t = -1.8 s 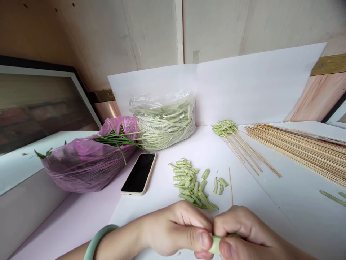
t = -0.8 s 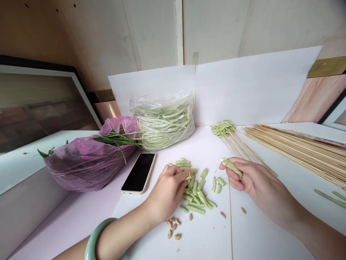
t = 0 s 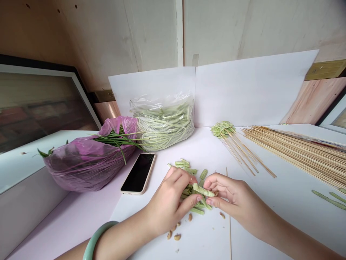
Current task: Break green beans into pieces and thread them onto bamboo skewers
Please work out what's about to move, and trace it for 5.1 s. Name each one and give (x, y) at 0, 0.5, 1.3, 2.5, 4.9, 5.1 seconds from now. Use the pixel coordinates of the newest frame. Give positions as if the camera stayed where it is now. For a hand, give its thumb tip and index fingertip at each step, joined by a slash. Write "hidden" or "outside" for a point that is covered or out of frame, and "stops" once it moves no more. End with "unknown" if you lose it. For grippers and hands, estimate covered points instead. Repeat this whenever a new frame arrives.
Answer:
pale green bean piece: (204, 191) (201, 196) (194, 207) (187, 227) (184, 185) (189, 185)
left hand: (201, 197)/(199, 187) (202, 200)/(202, 200) (207, 209)/(204, 220) (215, 254)/(191, 258) (185, 189)/(196, 187) (193, 189)/(193, 185)
right hand: (209, 196)/(207, 196) (208, 200)/(208, 201) (208, 208)/(214, 224) outside unknown

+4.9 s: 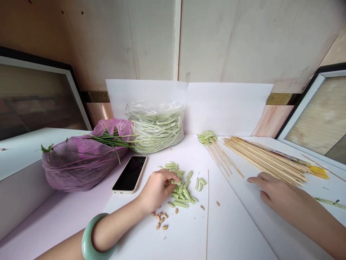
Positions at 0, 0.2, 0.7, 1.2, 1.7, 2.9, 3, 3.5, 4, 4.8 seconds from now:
bamboo skewer: (208, 214) (208, 214) (208, 214) (220, 176) (217, 190) (218, 186) (218, 179) (222, 172) (224, 175) (229, 164)
pale green bean piece: (174, 181) (178, 182) (175, 175) (174, 168) (173, 169) (173, 168) (172, 167) (175, 172) (184, 176) (197, 164)
left hand: (174, 185)/(183, 183) (181, 184)/(181, 181) (176, 173)/(177, 173) (171, 170)/(174, 167) (172, 170)/(174, 169) (169, 166)/(171, 168) (172, 168)/(171, 168) (182, 176)/(174, 172) (186, 180)/(183, 175) (182, 186)/(190, 185)

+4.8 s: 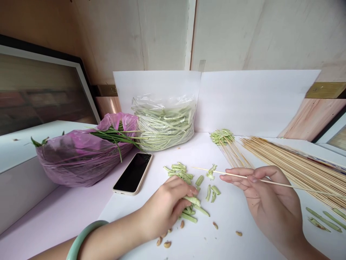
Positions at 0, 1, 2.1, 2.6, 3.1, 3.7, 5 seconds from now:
bamboo skewer: (265, 181) (242, 216) hidden (211, 220) (226, 223) (260, 207) (256, 214)
pale green bean piece: (211, 172) (200, 190) hidden (190, 191) (191, 189) (205, 179) (205, 187)
short green bean piece: (192, 200) (179, 175) (181, 177) (188, 185) (189, 184) (201, 177) (201, 185)
left hand: (190, 198)/(201, 198) (187, 179)/(183, 174) (187, 181)/(185, 175) (195, 190)/(196, 183) (192, 192)/(196, 183) (192, 211)/(201, 211) (188, 178)/(184, 183)
right hand: (249, 174)/(257, 181) (242, 218)/(239, 236) unknown

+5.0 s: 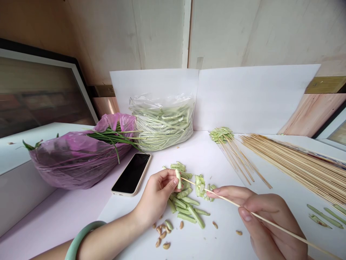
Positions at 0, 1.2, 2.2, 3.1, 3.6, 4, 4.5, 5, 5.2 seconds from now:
bamboo skewer: (254, 214) (261, 202) (260, 169) (257, 180) (257, 180) (256, 182) (257, 181) (254, 179) (246, 179)
pale green bean piece: (202, 188) (197, 192) (207, 175) (202, 177) (203, 177) (200, 179) (202, 177) (199, 179) (198, 180)
short green bean piece: (198, 186) (192, 191) (201, 176) (197, 176) (197, 176) (194, 178) (196, 177) (195, 179) (194, 181)
short green bean piece: (178, 178) (187, 191) (197, 179) (194, 175) (194, 175) (191, 177) (193, 178) (191, 180) (189, 182)
short green bean piece: hidden hidden hidden (179, 174) (178, 176) (178, 178) (178, 177) (180, 180) (183, 182)
left hand: (185, 178)/(182, 183) (192, 194)/(191, 187) (182, 197)/(194, 200) (184, 178)/(181, 176) (181, 176)/(181, 179) (181, 175)/(180, 177) (182, 175)/(178, 177) (186, 179)/(183, 179) (188, 183)/(185, 182)
right hand: (242, 208)/(243, 214) (237, 193)/(237, 202) (246, 165)/(244, 173) (242, 177)/(245, 181) (244, 175)/(250, 180) (240, 178)/(246, 184) (240, 175)/(246, 183) (237, 174)/(239, 181) (233, 174)/(235, 183)

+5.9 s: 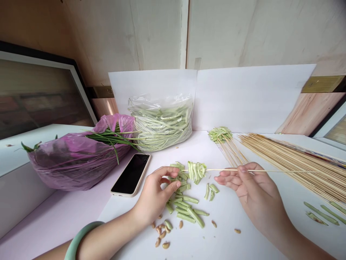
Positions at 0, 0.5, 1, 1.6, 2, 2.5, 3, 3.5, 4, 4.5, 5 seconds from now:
bamboo skewer: (246, 170) (246, 170) (246, 172) (248, 178) (245, 181) (241, 178) (238, 178) (237, 181) (234, 181) (227, 175) (230, 174)
pale green bean piece: (203, 170) (202, 172) (201, 174) (198, 174) (195, 175) (196, 174) (195, 175) (194, 177) (196, 179) (199, 173) (202, 170)
short green bean piece: (198, 171) (198, 172) (196, 175) (194, 175) (190, 176) (191, 174) (190, 175) (190, 177) (192, 179) (195, 173) (198, 170)
short green bean piece: (195, 172) (194, 174) (192, 175) (190, 175) (187, 177) (187, 174) (186, 176) (186, 178) (188, 180) (191, 174) (194, 170)
short green bean piece: (190, 170) (190, 172) (188, 175) (185, 175) (182, 176) (183, 174) (182, 176) (182, 178) (184, 180) (187, 173) (191, 170)
short green bean piece: hidden hidden (175, 173) (174, 173) (174, 174) (176, 172) (178, 174) (179, 176) (180, 178) (183, 172) (187, 169)
left hand: (182, 182)/(183, 174) (177, 189)/(186, 190) (180, 177)/(177, 171) (180, 179)/(173, 170) (181, 182)/(174, 173) (179, 178)/(179, 168) (180, 177)/(181, 172) (181, 179)/(182, 173) (183, 181)/(184, 175) (181, 179)/(177, 166) (174, 191)/(179, 195)
right hand: (237, 165)/(239, 172) (237, 166)/(239, 173) (235, 168)/(237, 175) (234, 171)/(237, 181) (231, 176)/(231, 184) (231, 172)/(232, 182) (228, 173)/(228, 182) (226, 174)/(227, 185) (224, 175)/(225, 186) (225, 169)/(227, 180) (229, 167)/(230, 176)

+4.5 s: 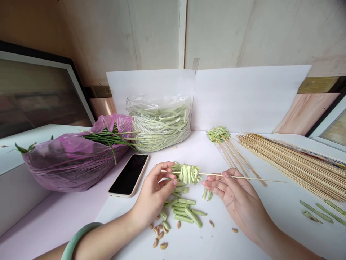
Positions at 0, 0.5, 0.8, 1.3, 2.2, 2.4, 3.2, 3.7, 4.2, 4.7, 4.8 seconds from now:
bamboo skewer: (224, 176) (228, 174) (229, 174) (229, 174) (234, 178) (234, 178) (236, 178) (236, 179) stops
short green bean piece: (193, 173) (196, 171) (196, 170) (195, 171) (193, 176) (193, 176) (193, 176) (193, 178) (193, 179) stops
short green bean piece: (189, 174) (192, 171) (193, 170) (192, 171) (189, 176) (189, 176) (189, 177) (189, 178) (189, 180) stops
short green bean piece: (185, 173) (188, 170) (189, 169) (188, 170) (185, 175) (185, 175) (185, 177) (185, 178) (185, 180) stops
short green bean piece: (181, 173) (185, 169) (185, 169) (184, 170) (182, 175) (181, 175) (181, 176) (181, 177) (181, 178) stops
short green bean piece: hidden hidden hidden hidden (169, 177) (170, 177) (171, 178) (171, 179) (173, 181) stops
left hand: (179, 179)/(175, 166) (172, 192)/(177, 195) (174, 195)/(177, 199) (171, 205)/(173, 211) (171, 169)/(168, 173) (172, 171)/(170, 174) (175, 173)/(172, 171) (176, 174)/(174, 172) (178, 178)/(174, 175) stops
right hand: (222, 169)/(224, 180) (226, 168)/(228, 176) (225, 167)/(227, 177) (225, 168)/(227, 177) (228, 173)/(225, 181) (229, 173)/(226, 182) (227, 173)/(227, 183) (227, 173)/(227, 183) (227, 174)/(226, 185) stops

